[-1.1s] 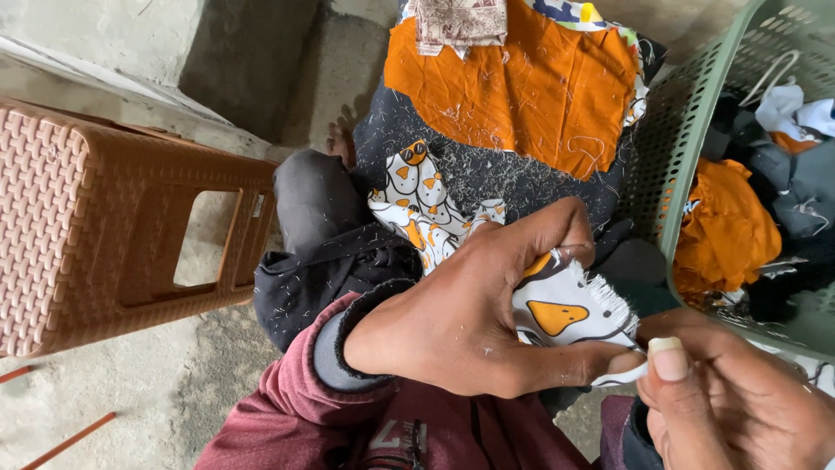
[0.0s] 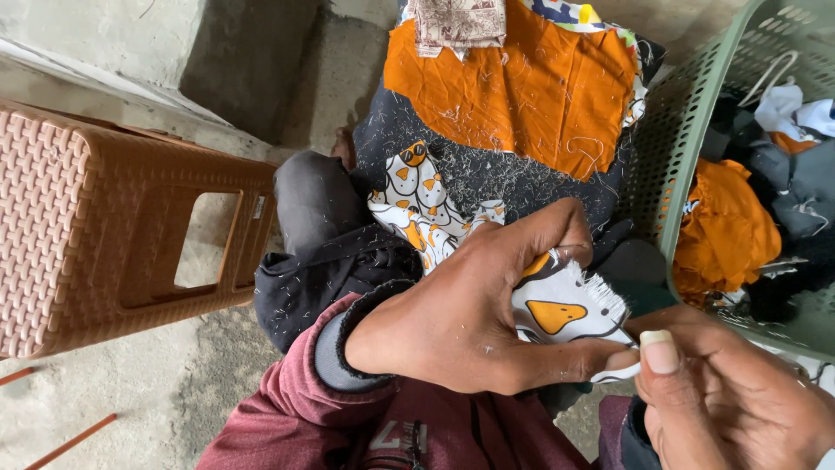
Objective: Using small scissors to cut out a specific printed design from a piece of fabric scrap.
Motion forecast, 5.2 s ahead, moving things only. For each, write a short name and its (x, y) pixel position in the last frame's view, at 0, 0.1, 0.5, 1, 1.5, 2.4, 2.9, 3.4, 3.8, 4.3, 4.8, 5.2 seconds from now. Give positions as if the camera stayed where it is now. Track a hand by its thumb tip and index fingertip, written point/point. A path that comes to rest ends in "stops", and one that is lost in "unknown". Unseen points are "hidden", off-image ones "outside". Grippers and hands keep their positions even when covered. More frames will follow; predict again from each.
white duck-print fabric scrap: (561, 308) (562, 308) (563, 307) (564, 309) (564, 309) (565, 308) (569, 308) (571, 308) (572, 309) (569, 303) (579, 311) (578, 313)
small metal scissors: (633, 339) (633, 339) (632, 335) (631, 334) (633, 338) (634, 332) stops
left hand: (620, 358)/(563, 280) (625, 360)/(565, 280) (626, 359)/(565, 278) (624, 365)/(565, 284) (627, 363)/(566, 282) (628, 360)/(568, 280) (628, 364)/(574, 287) (631, 366)/(577, 287) (628, 363)/(576, 286) (623, 354)/(568, 280) (631, 369)/(597, 297) (633, 372)/(596, 297)
right hand: (645, 340)/(627, 331) (646, 338)/(632, 324) (641, 330)/(613, 326) (647, 325)/(631, 338) (652, 337)/(627, 347) (661, 335)/(635, 337) (649, 328)/(627, 329) (651, 327)/(631, 319) (646, 324)/(629, 345) (649, 325)/(620, 328) stops

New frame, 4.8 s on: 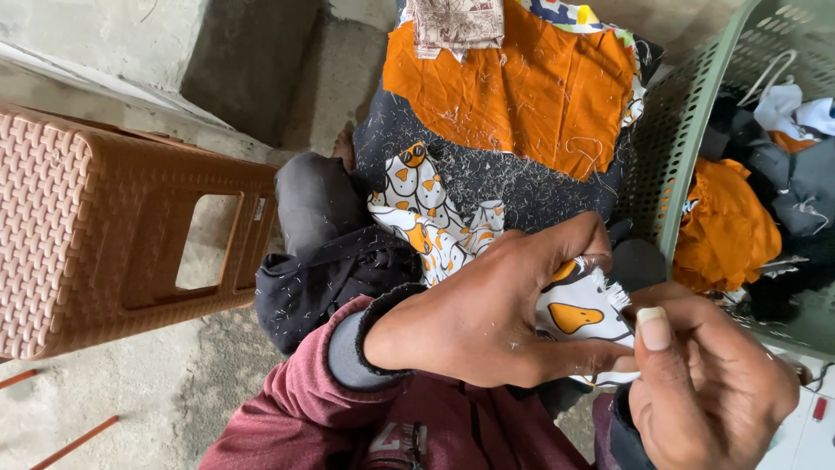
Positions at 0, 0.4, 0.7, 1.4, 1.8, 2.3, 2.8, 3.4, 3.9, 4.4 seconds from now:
white duck-print fabric scrap: (575, 308) (575, 310) (578, 313) (582, 312) (579, 306) (570, 299) (570, 294) (570, 287) (573, 286) (541, 256)
small metal scissors: (629, 322) (628, 325) (634, 326) (630, 318) (637, 320) (692, 330) (686, 331) (674, 322) (707, 310) (666, 318)
left hand: (628, 365)/(593, 294) (629, 368)/(593, 294) (631, 370)/(602, 296) (637, 371)/(605, 296) (635, 360)/(597, 287) (616, 340)/(584, 276) (617, 341)/(587, 279) (614, 334)/(585, 269) (556, 281)/(512, 276) (598, 290)/(521, 239)
right hand: (654, 318)/(629, 332) (651, 321)/(632, 338) (655, 319)/(636, 336) (653, 309)/(639, 341) (668, 314)/(640, 321) (621, 323)/(650, 294) (623, 310)/(622, 340) (611, 300)/(614, 323) (651, 284)/(662, 294) (613, 297)/(625, 307)

